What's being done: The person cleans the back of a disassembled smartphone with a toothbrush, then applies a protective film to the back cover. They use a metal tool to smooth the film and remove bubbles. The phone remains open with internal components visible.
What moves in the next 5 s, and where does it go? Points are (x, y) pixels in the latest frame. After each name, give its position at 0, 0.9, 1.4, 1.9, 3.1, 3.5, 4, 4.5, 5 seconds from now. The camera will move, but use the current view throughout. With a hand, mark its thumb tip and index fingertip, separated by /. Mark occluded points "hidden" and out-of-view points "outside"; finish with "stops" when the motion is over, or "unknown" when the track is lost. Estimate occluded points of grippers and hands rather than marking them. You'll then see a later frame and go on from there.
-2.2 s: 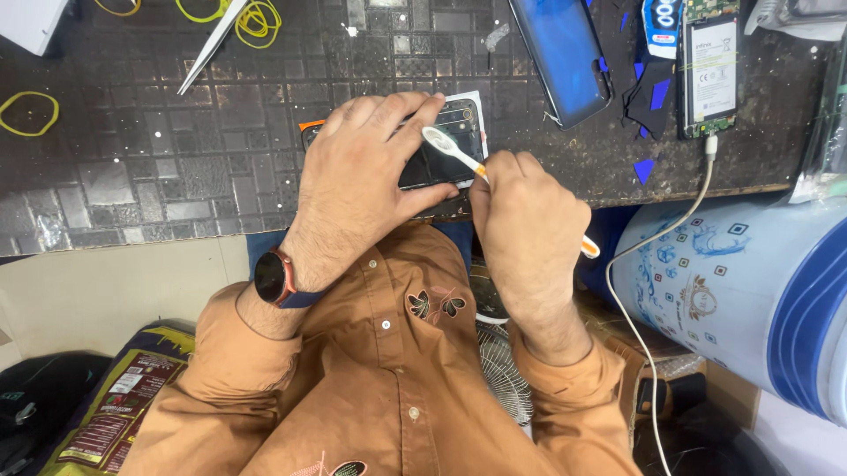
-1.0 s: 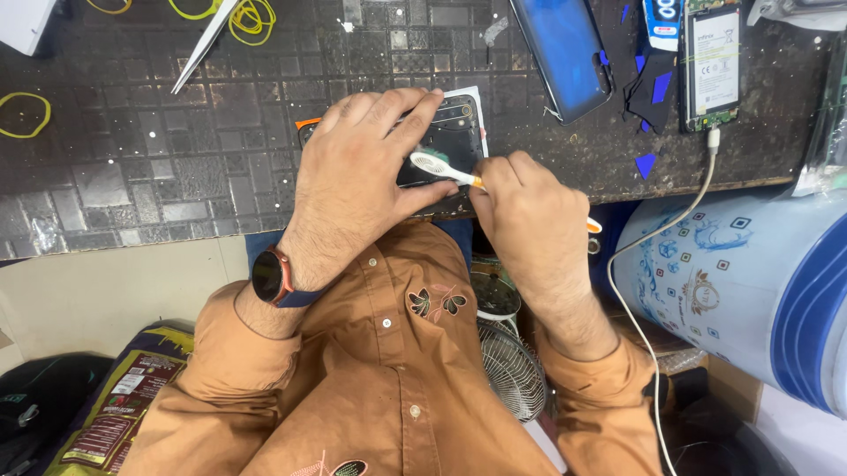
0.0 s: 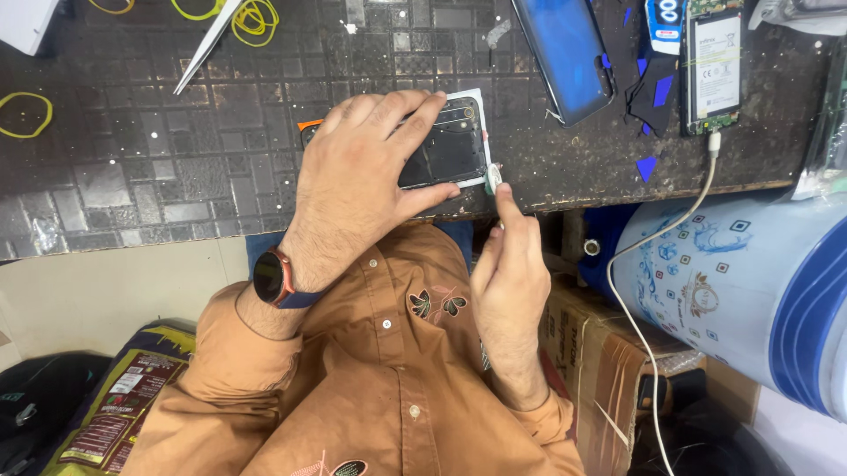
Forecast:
white and orange toothbrush: (500, 218) (496, 185) (494, 183) (496, 174) (497, 164) (497, 166) (494, 177) (537, 225) (505, 155)
right hand: (501, 234)/(506, 188) (507, 217)/(496, 177) (505, 209)/(496, 163) (505, 217)/(501, 173) (506, 210)/(499, 161) (505, 218)/(497, 168) (502, 213)/(494, 163) (530, 224)/(546, 188) (491, 149)/(499, 147)

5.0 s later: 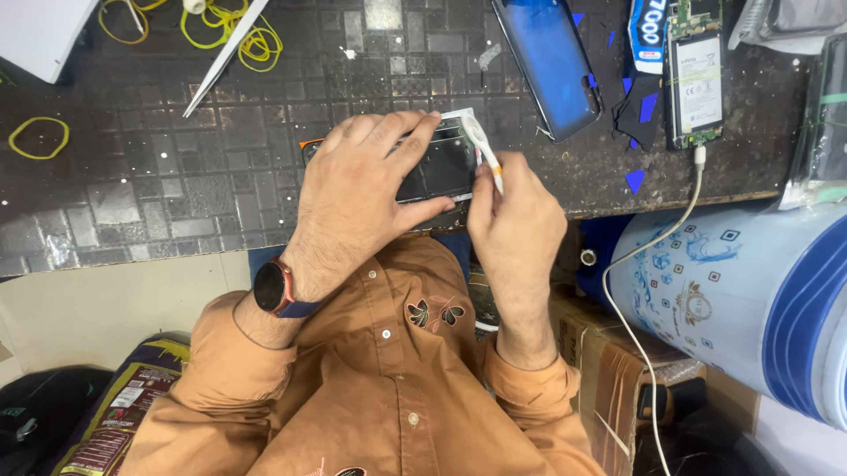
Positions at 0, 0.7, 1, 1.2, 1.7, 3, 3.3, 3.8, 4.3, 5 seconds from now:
white and orange toothbrush: (496, 172) (523, 216) (465, 229) (504, 233) (476, 222) (463, 139) (465, 157) (465, 148) (467, 130) (468, 145)
black smartphone with exposed back: (393, 165) (391, 166) (392, 166) (393, 166) (390, 165) (413, 163) stops
flat white and orange package: (394, 167) (394, 167) (394, 167) (394, 167) (400, 177) (429, 168) stops
left hand: (443, 208)/(433, 113) (444, 209)/(432, 114) (444, 212)/(432, 113) (444, 217)/(432, 115) (407, 220)/(379, 99) (429, 180)/(435, 115) (429, 178)/(437, 112) (426, 180)/(436, 117) stops
right hand: (483, 167)/(491, 165) (521, 220)/(531, 182) (472, 257)/(474, 207) (501, 246)/(509, 197) (479, 242)/(482, 192) (479, 184)/(468, 131) (475, 200)/(466, 141) (478, 199)/(470, 150) (481, 186)/(468, 132) (481, 190)/(468, 137)

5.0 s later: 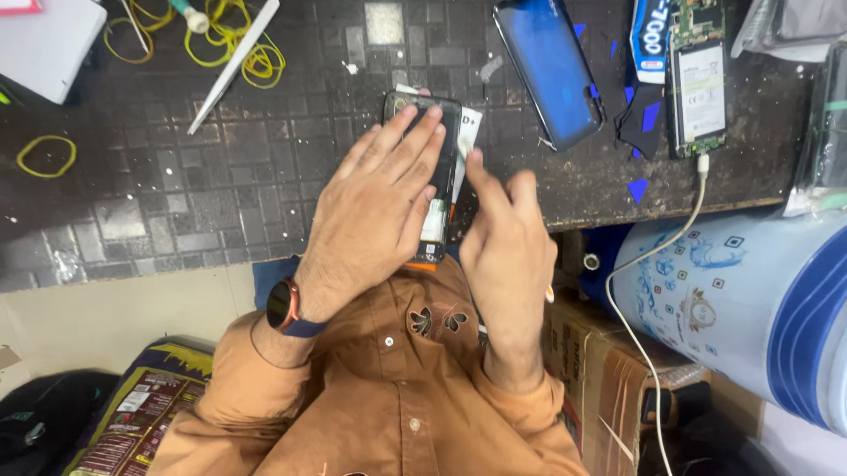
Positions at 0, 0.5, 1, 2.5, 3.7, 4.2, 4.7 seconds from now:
white and orange toothbrush: (471, 161) (502, 129) outside hidden hidden hidden hidden
black smartphone with exposed back: (416, 177) (415, 181) (418, 199) (421, 184) stops
metal tweezers: (236, 63) (236, 63) (236, 63) (501, 169) (506, 213) (494, 223) (492, 213)
left hand: (425, 193)/(436, 130) (425, 195)/(437, 132) (423, 203)/(422, 166) (432, 197)/(439, 134) (444, 177)/(449, 119) stops
right hand: (485, 206)/(472, 153) (503, 133)/(507, 92) (256, 28)/(240, 22) (512, 187)/(504, 167) (483, 183)/(494, 191) (476, 182)/(483, 194) (474, 175)/(482, 187)

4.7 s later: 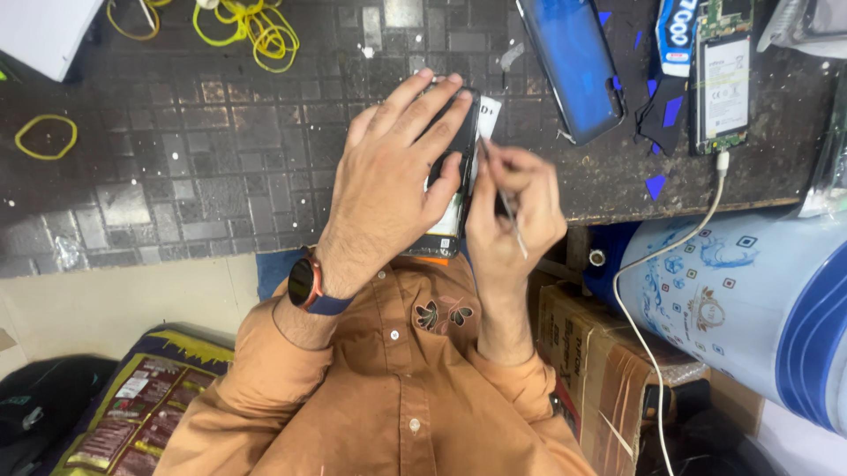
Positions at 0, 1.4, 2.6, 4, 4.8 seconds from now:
metal tweezers: (504, 198) (507, 172) (489, 198) (502, 190) (513, 176)
right hand: (487, 157)/(495, 170) (489, 149)/(498, 165) (480, 158)/(488, 169) (485, 156)/(494, 170) (492, 137)/(501, 149)

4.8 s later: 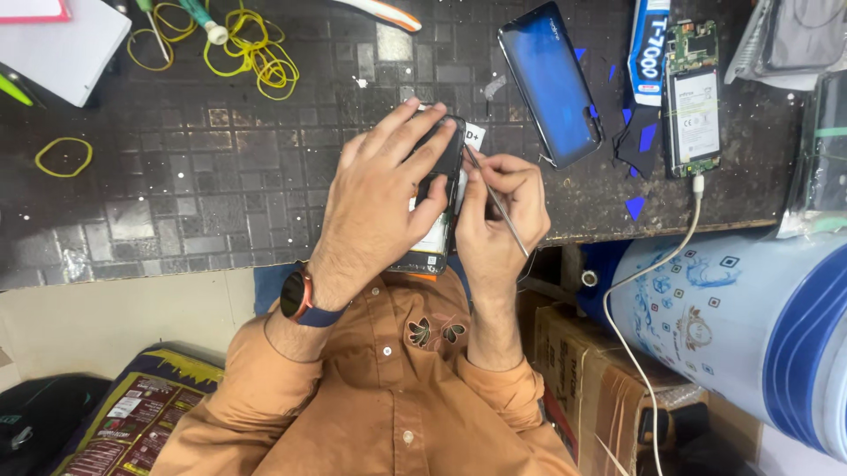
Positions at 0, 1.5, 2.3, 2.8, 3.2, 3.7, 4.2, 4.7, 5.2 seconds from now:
metal tweezers: (496, 201) (506, 189) (498, 195) (499, 189) (501, 182) (504, 186) (500, 171) (508, 181) (508, 168)
right hand: (475, 165)/(484, 177) (481, 159)/(489, 166) (476, 161)/(483, 172) (473, 153)/(480, 166) (475, 152)/(485, 164) (476, 152)/(487, 167) (470, 141)/(482, 157) (477, 147)/(489, 160) (475, 137)/(489, 150)

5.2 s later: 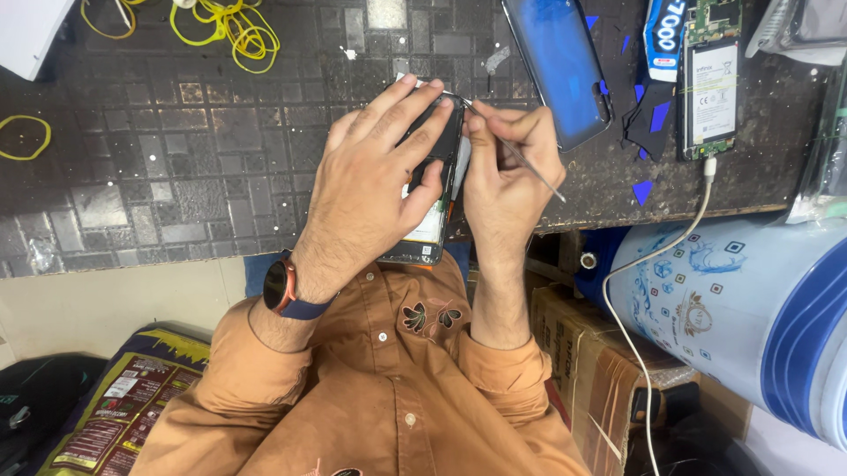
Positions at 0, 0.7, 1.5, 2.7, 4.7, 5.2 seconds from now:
black smartphone with exposed back: (420, 175) (421, 172) (421, 173) (412, 169) (348, 141) (348, 148)
flat white and orange package: (433, 176) (433, 176) (433, 176) (425, 172) (357, 142) (356, 149)
metal tweezers: (515, 151) (521, 146) (524, 142) (448, 91) outside (436, 14)
left hand: (434, 169)/(448, 103) (436, 168)/(447, 100) (435, 166)/(448, 99) (448, 224)/(377, 128) (376, 185)/(322, 90) (376, 190)/(322, 99)
right hand: (481, 116)/(495, 130) (484, 116)/(500, 126) (488, 114)/(505, 122) (462, 97)/(478, 85) outside (446, 22)/outside

